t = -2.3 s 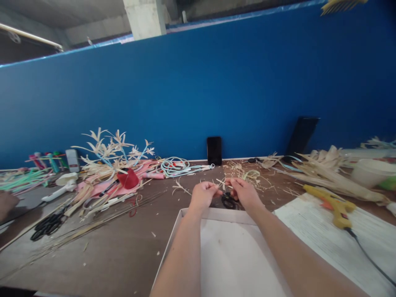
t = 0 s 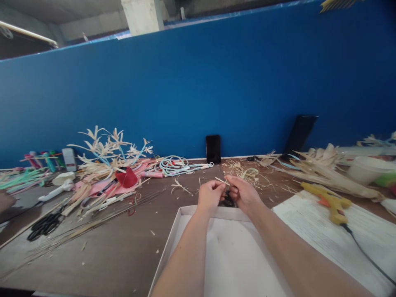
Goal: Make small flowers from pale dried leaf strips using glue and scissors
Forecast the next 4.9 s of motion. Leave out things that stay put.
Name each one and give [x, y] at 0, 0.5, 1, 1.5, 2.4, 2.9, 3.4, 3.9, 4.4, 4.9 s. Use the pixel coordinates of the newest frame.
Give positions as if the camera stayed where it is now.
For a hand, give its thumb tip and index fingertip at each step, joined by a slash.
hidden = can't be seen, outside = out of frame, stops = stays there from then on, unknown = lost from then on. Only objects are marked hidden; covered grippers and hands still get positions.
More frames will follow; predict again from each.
left hand: [226, 184]/[226, 186] [225, 184]/[225, 187] [224, 184]/[224, 189] [224, 189]/[224, 188] [215, 184]/[218, 182] [215, 184]/[218, 177] [226, 187]/[226, 184] [226, 188]/[224, 182] [224, 188]/[225, 181] [221, 184]/[224, 185]
right hand: [228, 176]/[226, 178] [227, 178]/[224, 177] [232, 174]/[230, 173] [234, 173]/[232, 172] [233, 173]/[233, 175] [233, 173]/[232, 176] [231, 175]/[229, 177] stops

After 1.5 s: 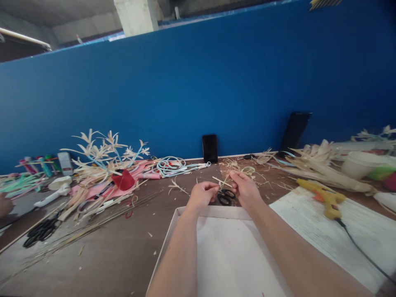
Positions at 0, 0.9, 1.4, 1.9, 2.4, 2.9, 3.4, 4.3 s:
short pale leaf strip piece: [224, 181] [216, 182] [216, 183] [223, 181] stops
left hand: [220, 188]/[221, 187] [211, 184]/[214, 181] [211, 183]/[214, 176] [222, 186]/[223, 183] [222, 187]/[221, 181] [219, 187]/[221, 180] [217, 183]/[220, 184] [220, 186]/[223, 188]
right hand: [230, 172]/[228, 171] [229, 172]/[228, 174] [228, 172]/[228, 175] [226, 174]/[225, 176] [226, 176]/[225, 178] [225, 176]/[224, 179] [226, 175]/[225, 177] [228, 175]/[226, 175]

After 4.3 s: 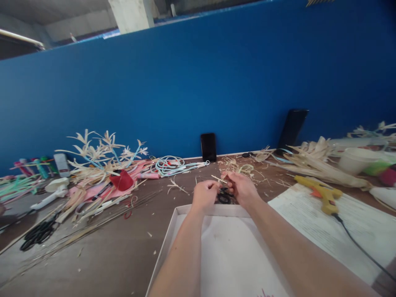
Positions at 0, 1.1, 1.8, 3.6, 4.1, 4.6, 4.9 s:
short pale leaf strip piece: [222, 180] [223, 183] [223, 180] [213, 177] [207, 172] [194, 163] [196, 163]
left hand: [219, 184]/[222, 187] [220, 188]/[225, 191] [219, 185]/[223, 188] [212, 181]/[218, 184] [206, 177]/[211, 178] [196, 168]/[199, 167] [197, 168]/[200, 167]

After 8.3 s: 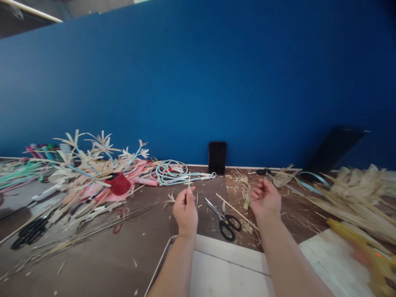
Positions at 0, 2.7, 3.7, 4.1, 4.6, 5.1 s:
short pale leaf strip piece: [189, 182] hidden [199, 184] [200, 184] [200, 184] [206, 185]
right hand: [262, 179]/[260, 181] [244, 193]/[238, 187] [235, 194]/[232, 184] [249, 194]/[244, 182] [247, 197]/[239, 193] [247, 186]/[239, 179]

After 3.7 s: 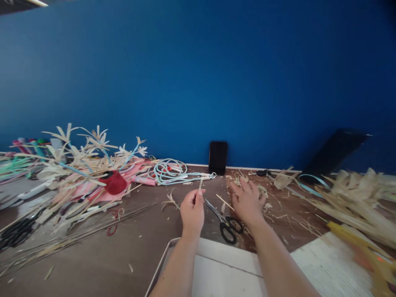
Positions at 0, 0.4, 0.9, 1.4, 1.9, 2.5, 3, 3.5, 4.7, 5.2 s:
short pale leaf strip piece: [200, 185] [201, 185] [201, 185] [207, 185] [207, 187] [209, 187] [210, 187] stops
long straight pale leaf strip: [228, 205] [228, 205] [228, 205] [228, 205] [228, 205] [228, 205] [228, 205] [228, 205] [243, 198] [237, 196]
curled yellow-green leaf strip: [256, 203] [256, 203] [256, 203] [256, 203] [256, 203] [256, 203] [256, 203] [256, 203] [256, 203] [251, 185]
left hand: [200, 192]/[203, 191] [200, 192]/[203, 190] [200, 191]/[203, 190] [205, 194]/[210, 193] [206, 195]/[210, 193] [207, 196]/[211, 194] stops
right hand: [235, 195]/[232, 185] [250, 195]/[245, 183] [248, 198]/[240, 194] [249, 187]/[241, 180] [246, 257]/[241, 238] [246, 257]/[243, 242] [243, 254]/[239, 245] [246, 250]/[243, 234] [239, 214]/[231, 207] [261, 200]/[254, 192]

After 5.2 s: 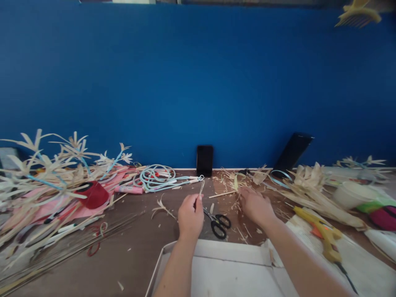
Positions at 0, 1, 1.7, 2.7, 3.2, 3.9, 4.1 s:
short pale leaf strip piece: [202, 187] [202, 188] [206, 190] [213, 201] stops
long straight pale leaf strip: [224, 194] [252, 205] stops
curled yellow-green leaf strip: [236, 182] hidden [243, 190] stops
left hand: [199, 197]/[203, 196] [200, 198]/[204, 197] [203, 198]/[207, 200] [210, 207]/[213, 211] stops
right hand: [244, 196]/[238, 189] [230, 190]/[224, 184] [217, 191]/[211, 188] [218, 190]/[217, 190] stops

